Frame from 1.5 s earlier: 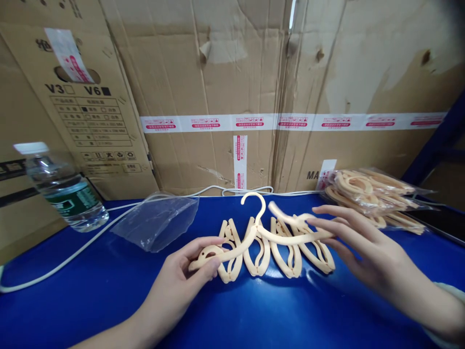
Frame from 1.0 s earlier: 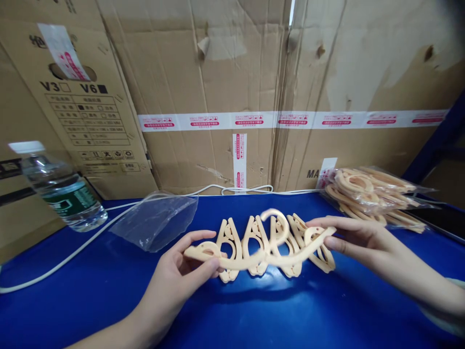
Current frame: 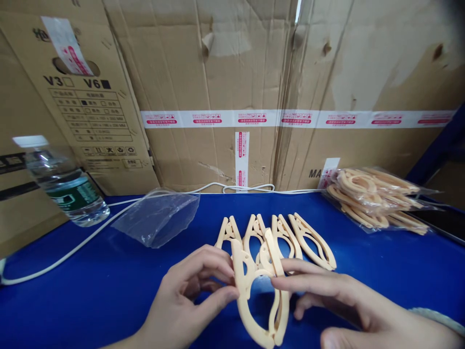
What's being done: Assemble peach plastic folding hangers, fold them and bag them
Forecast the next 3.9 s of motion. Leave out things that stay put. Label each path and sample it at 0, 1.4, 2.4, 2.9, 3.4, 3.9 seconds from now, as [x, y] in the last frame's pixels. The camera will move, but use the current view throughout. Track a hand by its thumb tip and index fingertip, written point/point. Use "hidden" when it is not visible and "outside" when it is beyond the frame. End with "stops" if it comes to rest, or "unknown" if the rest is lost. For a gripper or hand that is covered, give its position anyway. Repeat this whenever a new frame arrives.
peach folding hanger: [262, 289] [272, 274] [345, 245] [342, 240] [307, 206] [309, 208]
peach folding hanger: [312, 241] [312, 241] [312, 241] [308, 235] [283, 203] [286, 208]
peach folding hanger: [285, 239] [285, 239] [285, 239] [288, 248] [262, 209] [265, 210]
peach folding hanger: [254, 236] [254, 236] [254, 236] [258, 244] [240, 207] [242, 206]
peach folding hanger: [228, 238] [228, 238] [228, 238] [228, 245] [221, 205] [221, 212]
clear plastic bag: [158, 219] [158, 219] [158, 219] [158, 219] [158, 219] [251, 253]
left hand: [237, 287]/[235, 282] [254, 346]/[258, 267] [246, 342]/[261, 282] outside/[264, 276] [227, 242]/[234, 218] [242, 298]/[242, 296]
right hand: [322, 342]/[284, 286] [327, 342]/[285, 279] [353, 255]/[330, 222] [299, 292]/[277, 243] [270, 226]/[262, 205] [308, 227]/[292, 216]

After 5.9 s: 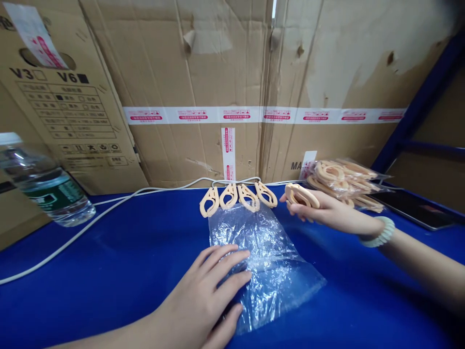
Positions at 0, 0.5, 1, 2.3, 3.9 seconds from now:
peach folding hanger: [302, 197] [289, 217] [282, 268] [272, 243] [272, 243]
clear plastic bag: [260, 262] [260, 263] [257, 260] [262, 270] [258, 274]
left hand: [231, 302]/[254, 280] [230, 303]/[254, 281] [230, 301]/[252, 266] [227, 310]/[263, 271] [232, 328]/[263, 276]
right hand: [291, 210]/[280, 201] [299, 244]/[270, 207] [308, 285]/[269, 266] [279, 231]/[283, 236] unknown

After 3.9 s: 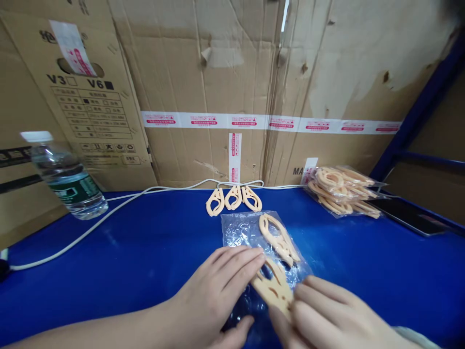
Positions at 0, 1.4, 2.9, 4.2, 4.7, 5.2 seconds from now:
peach folding hanger: [251, 199] [282, 201] [270, 229] stops
peach folding hanger: [233, 198] [233, 198] [233, 198] hidden [252, 261] [235, 229]
clear plastic bag: [263, 267] [269, 270] [268, 264] [266, 264] [260, 254] [263, 263]
left hand: [240, 312]/[269, 265] [240, 299]/[263, 251] [238, 293]/[260, 272] [227, 280]/[256, 253] [229, 280]/[255, 248] [229, 280]/[253, 250]

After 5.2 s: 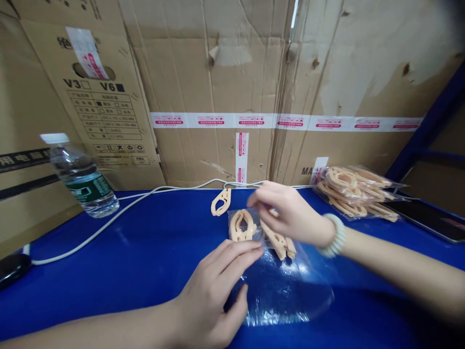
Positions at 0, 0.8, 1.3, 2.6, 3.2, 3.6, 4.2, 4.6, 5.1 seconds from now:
peach folding hanger: [221, 202] [254, 193] [322, 294] [267, 230] hidden hidden hidden hidden hidden
clear plastic bag: [275, 267] [276, 270] [274, 266] [267, 255] [267, 236] [263, 235] stops
left hand: [238, 283]/[264, 253] [241, 283]/[268, 255] [239, 277]/[259, 244] [254, 324]/[256, 275] [235, 252]/[235, 254] [232, 246]/[241, 254] [231, 245]/[242, 242] [238, 266]/[244, 241] [235, 252]/[238, 259]
right hand: [261, 207]/[251, 212] [270, 195]/[258, 191] [333, 298]/[336, 299] [306, 247]/[318, 248] [302, 238]/[316, 243] [288, 236]/[297, 225] [289, 236]/[289, 240] [293, 238]/[296, 249] [295, 247]/[299, 256]

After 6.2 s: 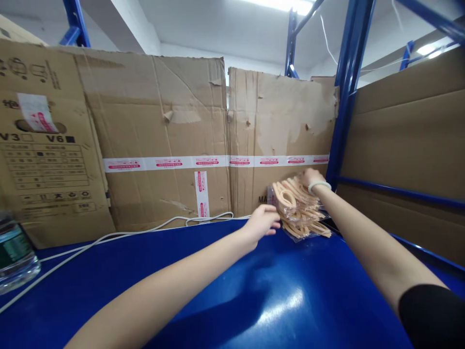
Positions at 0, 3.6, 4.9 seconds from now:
clear plastic bag: [294, 195] [285, 202] [284, 195]
right hand: [297, 170]/[301, 167] [244, 244]/[238, 243] unknown

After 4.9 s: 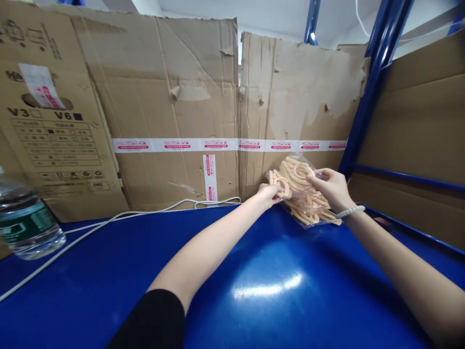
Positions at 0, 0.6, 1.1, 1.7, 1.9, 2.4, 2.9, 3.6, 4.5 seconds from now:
clear plastic bag: [296, 180] [226, 272] [219, 281] [220, 271] [218, 271] [215, 265] [217, 275] [211, 276] [152, 231]
bunch of folded peach hangers: [294, 180] [218, 273] [209, 281] [210, 274] [210, 275] [210, 268] [211, 276] [221, 278] [233, 256]
left hand: [283, 180]/[282, 182] [197, 283]/[210, 277] [194, 279]/[213, 258] [185, 255]/[181, 257] [187, 254]/[182, 267] [191, 247]/[182, 252] [195, 258]/[195, 259] [189, 258]/[196, 249] [124, 214]/[131, 208]

